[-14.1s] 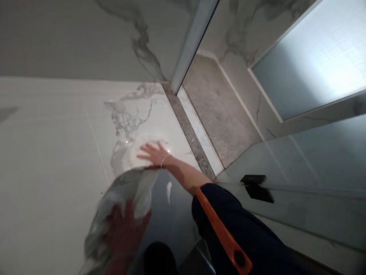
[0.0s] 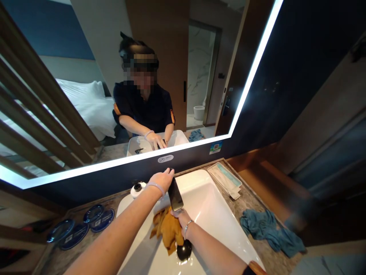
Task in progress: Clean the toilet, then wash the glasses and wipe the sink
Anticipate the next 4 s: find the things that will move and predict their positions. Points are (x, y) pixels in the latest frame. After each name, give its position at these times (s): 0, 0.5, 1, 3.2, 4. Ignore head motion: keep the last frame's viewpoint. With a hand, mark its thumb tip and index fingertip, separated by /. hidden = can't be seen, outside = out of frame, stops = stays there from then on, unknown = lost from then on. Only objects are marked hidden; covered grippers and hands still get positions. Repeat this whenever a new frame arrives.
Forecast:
mustard yellow cloth: (168, 228) (184, 222) (177, 194) (205, 211) outside
left hand: (165, 178)/(174, 170) (166, 179)/(172, 171) (155, 190)/(158, 179) (150, 197)/(136, 189) outside/(149, 274)
right hand: (170, 209)/(167, 215) (193, 208)/(195, 207) (177, 203)/(171, 203) (208, 208)/(206, 209) (164, 234)/(170, 235)

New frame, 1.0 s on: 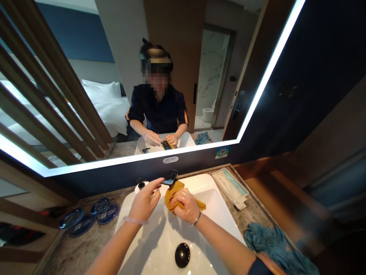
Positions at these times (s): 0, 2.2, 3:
mustard yellow cloth: (178, 197) (207, 218) outside
left hand: (157, 191)/(161, 180) (153, 196)/(140, 187) outside
right hand: (177, 207)/(172, 207) (210, 215)/(208, 216) (163, 236)/(169, 238)

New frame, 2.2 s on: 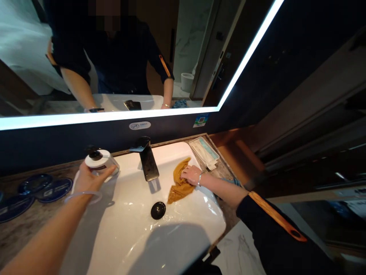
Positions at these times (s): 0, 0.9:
mustard yellow cloth: (181, 182) (130, 241)
left hand: (116, 169)/(97, 160) (120, 248)/(116, 240)
right hand: (185, 179)/(182, 180) (135, 204)/(142, 204)

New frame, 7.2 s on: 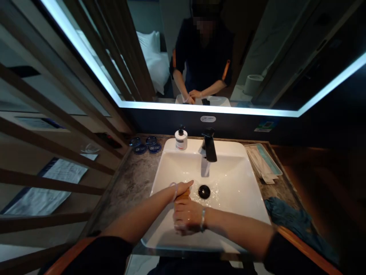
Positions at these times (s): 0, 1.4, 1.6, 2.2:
mustard yellow cloth: (183, 199) (105, 203) hidden hidden
clear drinking glass: (152, 143) (152, 143) (147, 147) (209, 174)
left hand: (194, 183)/(189, 196) (115, 171)/(112, 159) (130, 145)/(126, 134) unknown
right hand: (176, 231)/(177, 224) (137, 149)/(142, 133) (136, 151)/(141, 140) (216, 173)/(207, 174)

